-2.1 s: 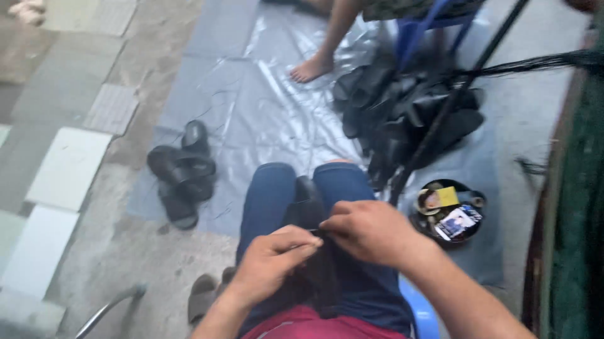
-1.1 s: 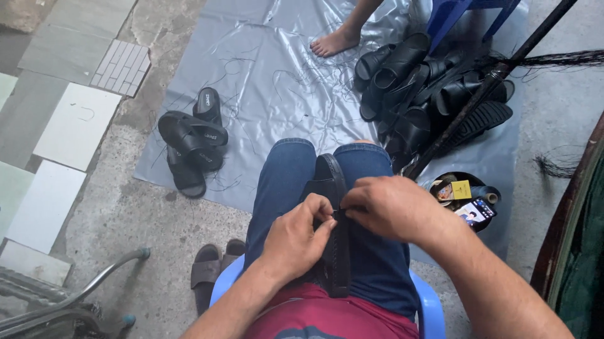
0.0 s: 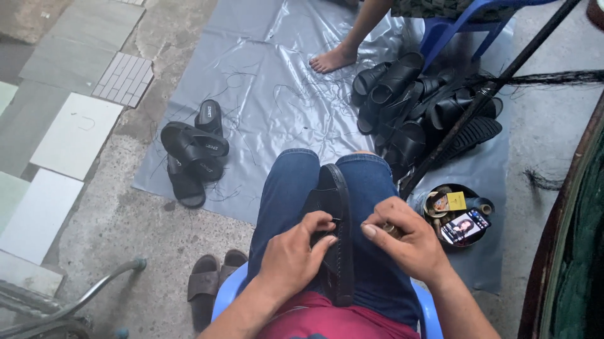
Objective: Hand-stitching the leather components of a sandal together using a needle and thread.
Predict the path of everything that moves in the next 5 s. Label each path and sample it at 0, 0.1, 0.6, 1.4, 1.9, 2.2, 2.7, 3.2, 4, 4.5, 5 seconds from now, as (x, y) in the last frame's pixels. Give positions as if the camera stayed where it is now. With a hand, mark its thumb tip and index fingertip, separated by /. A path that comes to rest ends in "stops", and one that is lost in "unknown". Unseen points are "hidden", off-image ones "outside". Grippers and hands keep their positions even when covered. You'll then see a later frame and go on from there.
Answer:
brass-handled stitching awl: (387, 228) (380, 230) (368, 229) (495, 173) (373, 216) (372, 218) (372, 220) (369, 208) (350, 208) stops
left hand: (332, 239)/(328, 220) (330, 236)/(331, 216) (332, 233)/(337, 207) (317, 240)/(306, 245) (315, 275)/(321, 286) (340, 246)/(324, 221) (324, 233)/(334, 226) (245, 219)/(242, 210) (345, 190)/(338, 194) (344, 189)/(337, 194) (350, 187)/(345, 194)
right hand: (363, 233)/(364, 232) (362, 235)/(363, 234) (354, 230)/(346, 229) (477, 159)/(491, 147) (356, 213)/(356, 209) (353, 212)/(353, 208) (350, 216)/(350, 210) (378, 230)/(366, 210) (378, 220)/(353, 204) (377, 220)/(351, 205) (367, 223)/(353, 206)

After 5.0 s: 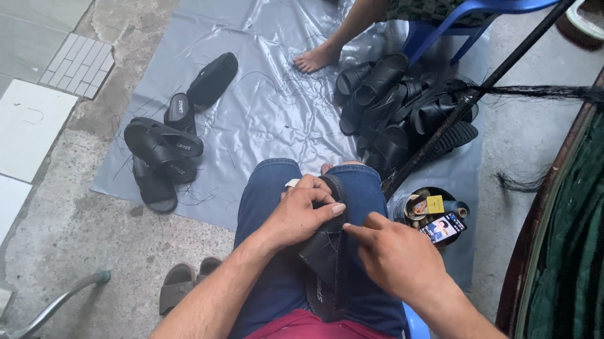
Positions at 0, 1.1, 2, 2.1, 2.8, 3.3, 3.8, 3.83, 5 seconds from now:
black leather sandal: (327, 247) (327, 253) (338, 257) (333, 257) (334, 259) (333, 261) (333, 263) (333, 261) (325, 251)
brass-handled stitching awl: (342, 231) (343, 240) (345, 240) (343, 241) (339, 243) (368, 243) (386, 261) (384, 263) hidden
left hand: (342, 208)/(336, 215) (313, 278)/(305, 254) (336, 266)/(335, 254) (331, 263)/(322, 248) (333, 258)/(331, 244) (349, 264)/(343, 232) (338, 255)/(341, 249) (338, 256)/(341, 250) (339, 269)/(343, 262)
right hand: (360, 247)/(344, 227) (359, 245)/(348, 234) (365, 240)/(350, 237) (364, 239)/(350, 237) (362, 251)/(346, 239) (400, 257)/(369, 239) (368, 254)/(365, 254) (367, 255)/(369, 258) outside

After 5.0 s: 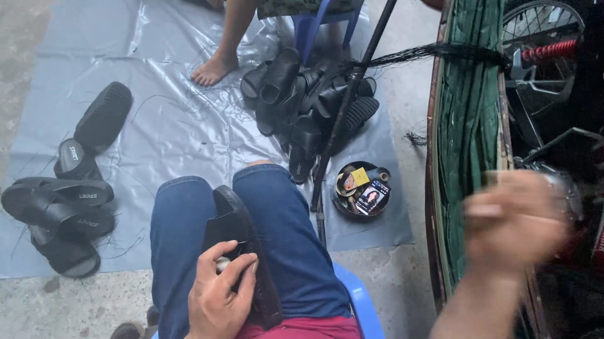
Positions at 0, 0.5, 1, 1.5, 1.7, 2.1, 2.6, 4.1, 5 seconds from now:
brass-handled stitching awl: hidden (290, 235) (280, 222) (286, 235) (286, 232) (281, 233) (276, 234) stops
left hand: (252, 266)/(253, 259) (220, 280)/(214, 265) unknown
right hand: (503, 192)/(492, 199) (280, 240)/(275, 235) (258, 224)/(255, 221) (260, 240)/(257, 235) (263, 237)/(262, 232) (275, 232)/(265, 208) (258, 238)/(264, 233) (249, 239)/(251, 235) (249, 241)/(250, 238)

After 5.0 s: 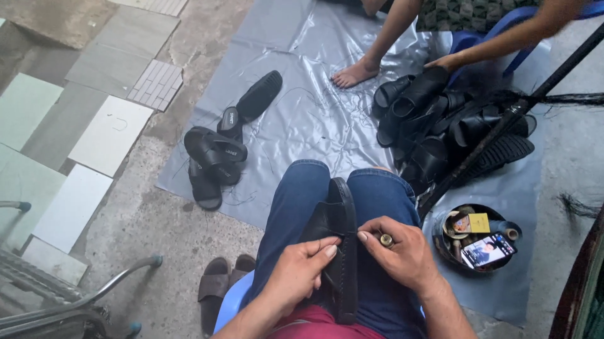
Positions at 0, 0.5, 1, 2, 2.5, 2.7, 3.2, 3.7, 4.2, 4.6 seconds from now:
brass-handled stitching awl: (384, 239) (385, 238) (382, 219) (351, 224) (351, 225) (351, 224) (353, 226) (356, 227) (352, 226) (352, 224)
left hand: (333, 250)/(340, 239) (323, 259)/(337, 240) (224, 246)/(208, 266) (344, 245)/(339, 187) (344, 244)/(339, 186) (344, 245)/(340, 186) (347, 245)/(342, 187) (356, 247)/(349, 189) stops
right hand: (362, 235)/(362, 233) (360, 236)/(361, 235) (359, 219)/(362, 221) (372, 233)/(352, 221) (377, 234)/(351, 223) (378, 234)/(352, 222) (378, 237)/(355, 222) (371, 240)/(358, 225) (369, 232)/(353, 222) (358, 229)/(362, 227)

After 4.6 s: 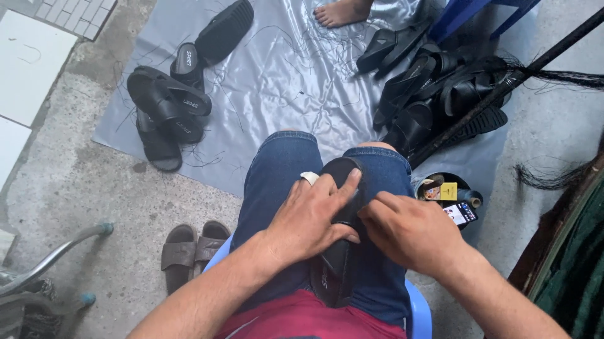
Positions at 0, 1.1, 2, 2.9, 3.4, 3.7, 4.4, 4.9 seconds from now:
black leather sandal: (338, 232) (446, 212) (524, 248) (486, 245) (320, 220) (324, 214) (335, 210) (338, 223)
brass-handled stitching awl: (360, 216) (489, 235) hidden hidden hidden (362, 220) (358, 210) (355, 209)
left hand: (356, 240)/(358, 173) (448, 297)/(422, 301) outside outside (313, 238)/(307, 244) (312, 239)/(311, 243) (289, 259)/(293, 243) (320, 242)/(318, 216)
right hand: (366, 222)/(371, 220) (484, 238)/(485, 230) (539, 254)/(539, 246) (519, 258)/(521, 246) (357, 238)/(362, 230) (379, 238)/(371, 230) (372, 217)/(372, 211) (375, 217)/(367, 215)

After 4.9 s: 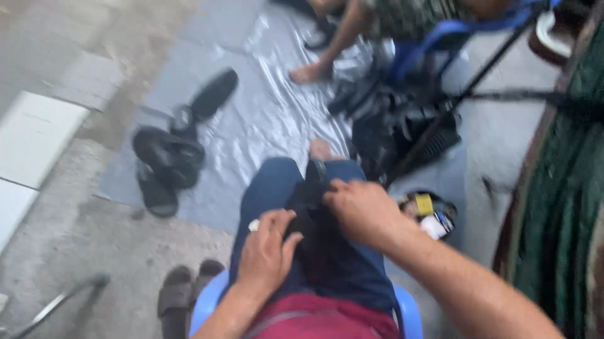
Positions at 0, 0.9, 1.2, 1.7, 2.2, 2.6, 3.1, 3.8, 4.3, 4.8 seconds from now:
black leather sandal: (313, 218) (307, 205) (311, 211) (311, 212) (312, 212) (310, 213) (318, 207) (315, 204) (316, 211) (308, 212)
brass-handled stitching awl: (324, 204) (318, 203) (320, 204) (321, 200) (320, 203) (343, 195) (368, 222) (354, 221) (389, 205) (356, 202)
left hand: (299, 234)/(294, 211) (302, 228)/(306, 225) (304, 217)/(309, 210) (309, 212)/(298, 207) (311, 214)/(304, 210) (302, 217)/(300, 210) (324, 209)/(328, 203) (325, 225)/(330, 217) (314, 224)/(315, 217) (303, 239)/(311, 250)
right hand: (341, 207)/(335, 207) (328, 203)/(336, 204) (331, 203)/(337, 203) (334, 197)/(331, 201) (329, 199)/(336, 205) (370, 214)/(341, 192) (347, 233)/(343, 191) (344, 218)/(344, 220) (389, 208)/(393, 185) (343, 198)/(342, 196)

